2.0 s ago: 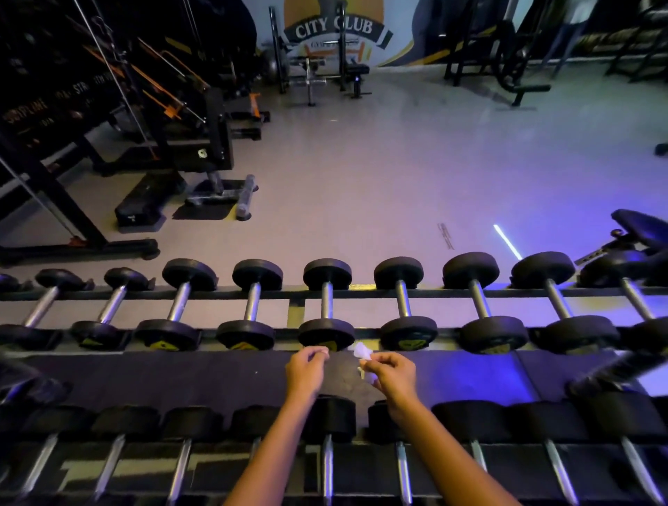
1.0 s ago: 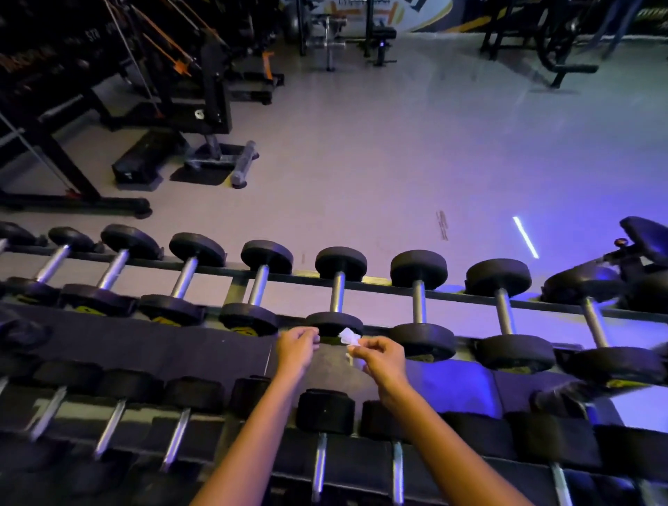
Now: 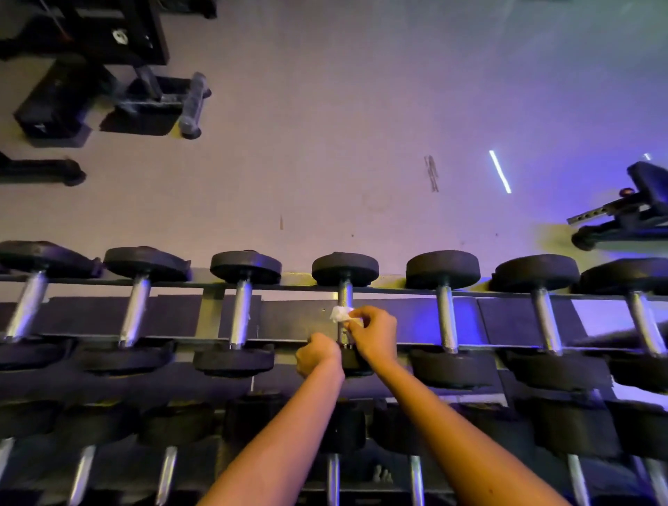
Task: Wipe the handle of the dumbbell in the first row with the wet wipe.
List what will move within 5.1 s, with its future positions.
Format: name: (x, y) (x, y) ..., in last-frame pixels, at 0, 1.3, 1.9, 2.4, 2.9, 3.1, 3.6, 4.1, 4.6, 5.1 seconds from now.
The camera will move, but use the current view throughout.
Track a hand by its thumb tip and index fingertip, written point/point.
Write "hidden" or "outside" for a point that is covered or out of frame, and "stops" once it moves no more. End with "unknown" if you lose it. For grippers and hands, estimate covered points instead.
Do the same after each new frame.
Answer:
white wet wipe: (340, 314) (340, 330) (342, 328) (345, 320) (339, 292) (339, 333) (340, 302) (345, 283) (344, 315) (343, 333)
right hand: (352, 320)/(351, 315) (351, 335)/(348, 333) (350, 337)/(352, 335) (346, 331)/(352, 330) (348, 298)/(348, 303) (343, 332)/(352, 339) (342, 306)/(355, 316) (348, 288)/(352, 288) (348, 320)/(353, 318) (350, 339)/(353, 341)

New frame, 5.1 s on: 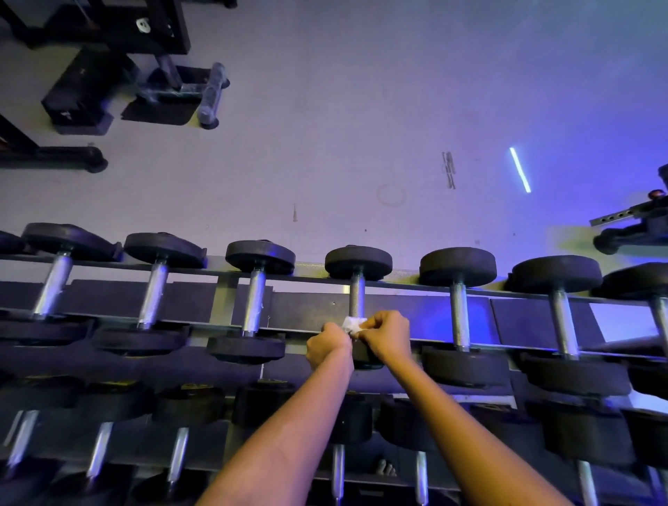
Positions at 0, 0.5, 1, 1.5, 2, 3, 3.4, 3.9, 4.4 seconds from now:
white wet wipe: (354, 326) (351, 325) (353, 325) (355, 316) (353, 307) (351, 324) (365, 323) (374, 366) (418, 404)
left hand: (326, 331)/(334, 340) (336, 341)/(339, 349) (342, 348)/(344, 349) (336, 334)/(338, 339) (325, 330)/(331, 339) (323, 327)/(330, 342) (337, 325)/(347, 339) (323, 357)/(329, 360) (355, 386)/(361, 380)
right hand: (361, 332)/(364, 334) (360, 328)/(364, 331) (364, 329)/(365, 329) (359, 318)/(363, 320) (356, 316)/(364, 320) (357, 320)/(364, 329) (372, 331)/(374, 333) (376, 375)/(383, 378) (413, 412)/(423, 412)

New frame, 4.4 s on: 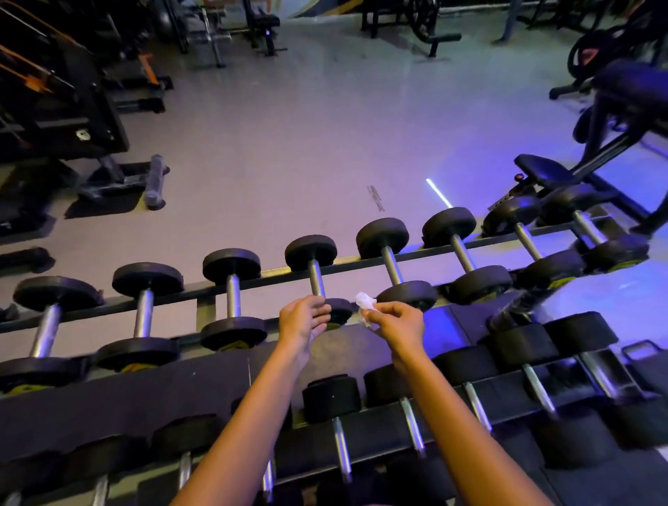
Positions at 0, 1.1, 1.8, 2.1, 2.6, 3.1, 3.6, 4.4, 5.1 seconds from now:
white wet wipe: (365, 304) (455, 300) (407, 264) (394, 275) (391, 265) (385, 249) (390, 260) (390, 247) (388, 247)
left hand: (320, 301)/(324, 301) (423, 307)/(425, 307) (392, 276)/(392, 284) (386, 283)/(390, 290) (378, 279)/(383, 294) (378, 280)/(384, 293) (378, 279)/(386, 291) stops
right hand: (364, 311)/(370, 307) (458, 308)/(459, 305) (414, 266)/(413, 264) (403, 275)/(400, 274) (398, 265)/(397, 264) (393, 250)/(390, 250) (396, 259)/(394, 262) (395, 253)/(395, 250) (390, 250)/(393, 248)

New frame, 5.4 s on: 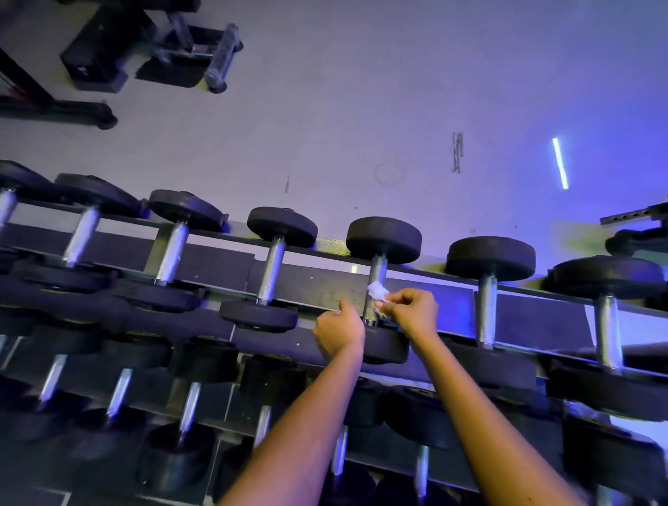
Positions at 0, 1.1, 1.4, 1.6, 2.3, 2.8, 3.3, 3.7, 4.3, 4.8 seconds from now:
white wet wipe: (378, 292) (365, 295) (365, 296) (364, 297) (365, 292) (371, 260) (371, 263) (377, 262) (373, 278) (371, 299)
right hand: (374, 304)/(382, 303) (369, 293)/(372, 284) (373, 292)/(373, 284) (372, 292)/(371, 282) (370, 287)/(374, 280) (383, 258)/(378, 257) (376, 255)/(376, 258) (386, 264)/(382, 271) (371, 284)/(379, 286) (367, 298)/(381, 303)

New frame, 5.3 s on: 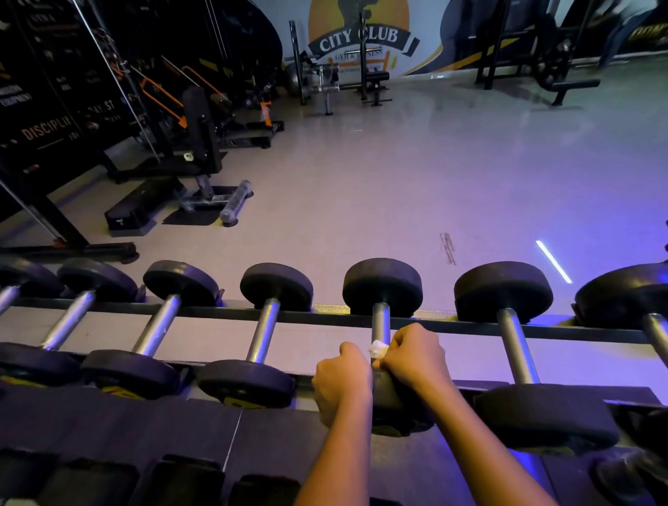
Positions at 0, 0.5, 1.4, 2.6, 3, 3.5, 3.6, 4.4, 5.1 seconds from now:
white wet wipe: (379, 351) (372, 303) (380, 347) (381, 324) (381, 341) (413, 344) (451, 345) (535, 357) (529, 360)
left hand: (341, 348)/(356, 369) (340, 345)/(352, 368) (342, 347)/(355, 371) (345, 347)/(355, 370) (347, 350)/(357, 368) (360, 356)/(345, 375) (396, 359)/(371, 362) (502, 355)/(488, 384) (494, 357)/(488, 383)
right hand: (371, 347)/(388, 349) (380, 298)/(376, 307) (378, 358)/(389, 361) (371, 328)/(385, 339) (376, 347)/(385, 351) (413, 354)/(415, 352) (448, 355)/(453, 354) (540, 357)/(539, 361) (536, 369)/(549, 384)

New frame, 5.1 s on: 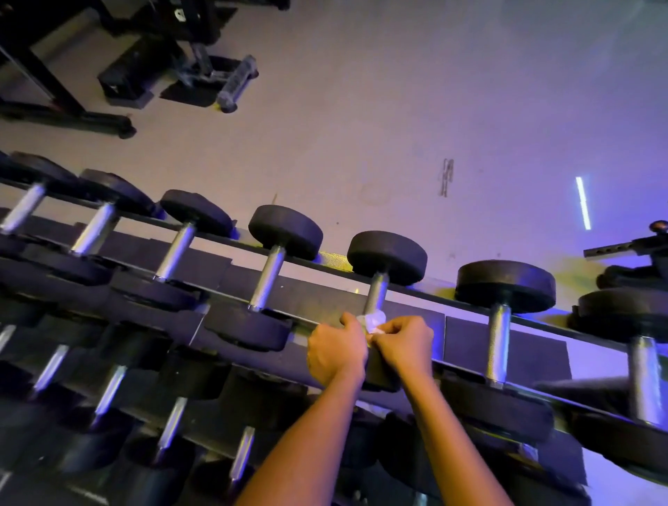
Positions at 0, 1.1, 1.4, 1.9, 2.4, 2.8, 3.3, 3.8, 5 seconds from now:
white wet wipe: (373, 321) (380, 278) (373, 325) (382, 277) (378, 304) (384, 277) (384, 281) (375, 328) (381, 283)
right hand: (374, 329)/(378, 342) (381, 276)/(385, 285) (368, 329)/(381, 344) (376, 277)/(386, 289) (370, 310)/(377, 320) (386, 276)/(388, 283) (380, 280)/(391, 294) (380, 338)/(380, 340) (379, 285)/(386, 296)

